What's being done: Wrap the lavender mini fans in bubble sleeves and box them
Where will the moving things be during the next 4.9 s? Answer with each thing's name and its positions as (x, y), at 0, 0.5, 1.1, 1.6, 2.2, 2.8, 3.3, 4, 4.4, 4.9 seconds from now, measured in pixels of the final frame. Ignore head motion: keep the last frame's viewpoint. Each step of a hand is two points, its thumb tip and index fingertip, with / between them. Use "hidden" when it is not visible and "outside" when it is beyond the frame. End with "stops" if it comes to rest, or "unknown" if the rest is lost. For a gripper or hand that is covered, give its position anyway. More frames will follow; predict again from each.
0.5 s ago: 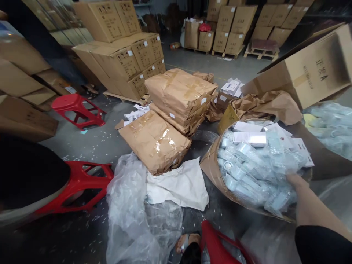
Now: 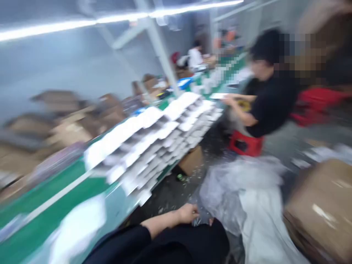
lavender mini fan: hidden hidden (49, 248) (14, 249) (90, 221) (69, 235) (57, 243) (66, 237) (78, 229) (67, 229)
bubble sleeve: hidden hidden hidden hidden (83, 217) (81, 216) (54, 226) (66, 221) (75, 223) (71, 228)
left hand: (196, 217)/(197, 217) outside (55, 249)/(52, 253) (20, 249)/(19, 250) (82, 235)/(85, 236) (79, 229)/(80, 229) (46, 238)/(49, 239) (54, 243)/(64, 238) (71, 228)/(79, 224) (61, 228)/(68, 224)

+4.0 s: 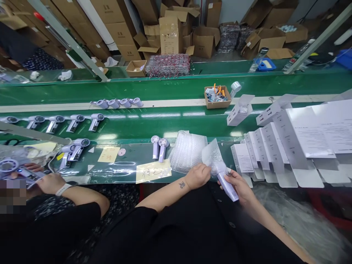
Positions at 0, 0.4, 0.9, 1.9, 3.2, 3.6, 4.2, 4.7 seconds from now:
lavender mini fan: (225, 182) (229, 179) (229, 176) (190, 158) (222, 140) hidden hidden hidden
lavender mini fan: (155, 146) (155, 146) (155, 146) (155, 146) (155, 146) (152, 146) (221, 167) (211, 176)
bubble sleeve: (212, 156) (215, 163) (228, 175) (191, 159) (222, 141) hidden hidden hidden
bubble sleeve: hidden hidden hidden hidden hidden hidden (192, 147) (202, 149)
white product box: (242, 158) (242, 158) (242, 158) (230, 171) (220, 138) (209, 114) (215, 113) (215, 113)
left hand: (210, 173)/(211, 171) (220, 170)/(222, 169) (222, 168)/(223, 168) (190, 152)/(188, 152) (200, 149)/(201, 146) (152, 151)/(152, 155) (191, 164)/(193, 165) (199, 156)/(200, 158)
right hand: (223, 175)/(225, 169) (228, 175)/(227, 175) (241, 176)/(242, 182) (234, 183)/(234, 184) (220, 147)/(226, 135) (212, 116)/(214, 108) (219, 162)/(219, 160) (209, 170)/(209, 167)

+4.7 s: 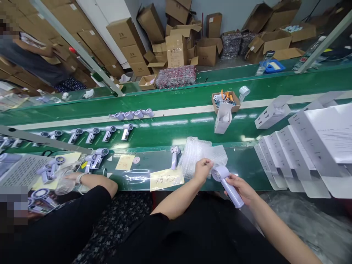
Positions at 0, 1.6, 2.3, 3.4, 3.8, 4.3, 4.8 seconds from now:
lavender mini fan: (227, 184) (247, 174) (211, 162) (242, 161) (223, 119) hidden hidden
lavender mini fan: (175, 156) (175, 156) (175, 156) (175, 156) (175, 154) (203, 153) (240, 176)
bubble sleeve: (215, 156) (245, 180) (209, 158) (241, 161) (222, 120) hidden hidden
white product box: hidden hidden (318, 146) (239, 158) (223, 118) (224, 114) (224, 114)
left hand: (213, 164)/(214, 166) (241, 197)/(252, 158) (202, 148)/(198, 146) (243, 167)/(241, 158) (177, 156)/(172, 155) (202, 155)/(205, 162) (207, 166)/(208, 168)
right hand: (225, 178)/(224, 175) (255, 185)/(250, 188) (328, 177)/(329, 169) (236, 170)/(243, 157) (224, 126)/(228, 113) (217, 140)/(217, 140) (236, 171)/(235, 167)

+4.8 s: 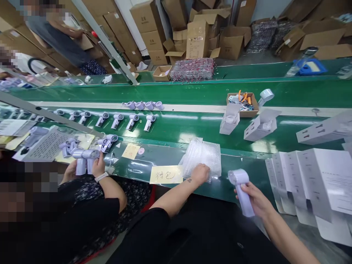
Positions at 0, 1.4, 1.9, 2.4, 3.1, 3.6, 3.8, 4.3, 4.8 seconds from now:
lavender mini fan: (242, 191) (252, 202) (222, 162) (228, 160) (235, 157) hidden hidden hidden hidden
lavender mini fan: hidden hidden hidden (173, 154) (173, 154) (170, 157) (197, 156) (240, 198) (233, 200)
bubble sleeve: (210, 158) (248, 198) (218, 159) (226, 158) (235, 157) hidden hidden hidden hidden
bubble sleeve: hidden hidden hidden hidden hidden hidden hidden (213, 164) (222, 164)
white product box: hidden hidden (295, 175) (233, 170) (236, 153) (206, 119) (214, 120) stops
left hand: (208, 172)/(209, 173) (241, 221)/(255, 182) (212, 148)/(210, 146) unknown
right hand: (239, 185)/(239, 180) (275, 204)/(275, 210) (313, 216)/(312, 208) (238, 178)/(241, 171) (234, 165)/(239, 152) (210, 126)/(213, 116) (212, 143)/(212, 142) (240, 193)/(238, 188) (232, 191)/(232, 188)

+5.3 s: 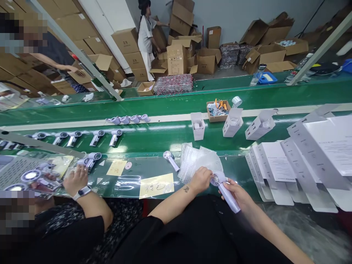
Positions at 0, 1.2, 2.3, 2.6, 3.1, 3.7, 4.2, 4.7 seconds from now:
lavender mini fan: (225, 191) (229, 188) (196, 162) (215, 159) (222, 169) (186, 124) hidden hidden
lavender mini fan: (171, 160) (171, 160) (171, 160) (171, 160) (171, 160) (170, 159) (216, 160) (235, 195)
bubble sleeve: (210, 162) (219, 164) (196, 160) (215, 157) (222, 169) (187, 125) hidden hidden
bubble sleeve: hidden hidden (211, 156) (211, 156) (211, 156) (211, 156) (211, 156) (221, 162)
white product box: hidden hidden (244, 173) (214, 176) (226, 169) (184, 122) (190, 126) (190, 126)
left hand: (213, 175)/(212, 177) (225, 181)/(226, 181) (189, 159)/(185, 155) (204, 153)/(200, 151) (227, 184)/(225, 172) (176, 162)/(173, 166) (210, 165)/(212, 172) (218, 174)/(219, 176)
right hand: (222, 183)/(223, 179) (229, 184)/(231, 185) (250, 186)/(255, 185) (218, 177)/(221, 168) (220, 178)/(225, 166) (190, 129)/(187, 120) (218, 159)/(214, 161) (233, 191)/(232, 186)

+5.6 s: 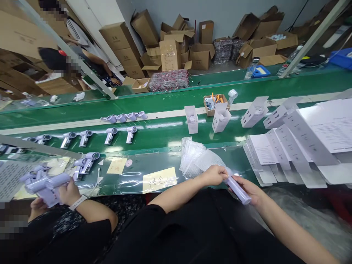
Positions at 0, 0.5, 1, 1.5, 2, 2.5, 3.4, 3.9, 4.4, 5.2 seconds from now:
lavender mini fan: (237, 188) (235, 183) (240, 165) (211, 154) (220, 151) (231, 155) hidden hidden hidden hidden
lavender mini fan: hidden hidden hidden hidden hidden hidden (169, 159) (218, 165) (220, 190) (238, 192)
bubble sleeve: (212, 162) (233, 178) (242, 167) (210, 151) (221, 151) (232, 155) hidden hidden hidden hidden
bubble sleeve: hidden hidden hidden hidden hidden hidden (197, 163) (197, 164) (207, 161) (222, 170)
white product box: hidden hidden (266, 144) (250, 155) (226, 154) (229, 156) (191, 120) stops
left hand: (227, 176)/(228, 178) (229, 175)/(225, 177) (239, 181)/(239, 161) (203, 145)/(201, 145) (217, 153)/(213, 148) (235, 166)/(231, 158) (174, 160)/(175, 162) (187, 165)/(188, 165) (209, 171)/(210, 172) (231, 177)/(232, 179)
right hand: (230, 176)/(231, 178) (243, 181)/(244, 183) (245, 168)/(244, 163) (255, 166)/(257, 170) (225, 164)/(228, 157) (226, 165)/(231, 156) (192, 131)/(191, 125) (217, 161)/(216, 161) (219, 185)/(216, 180) (236, 181)/(238, 184)

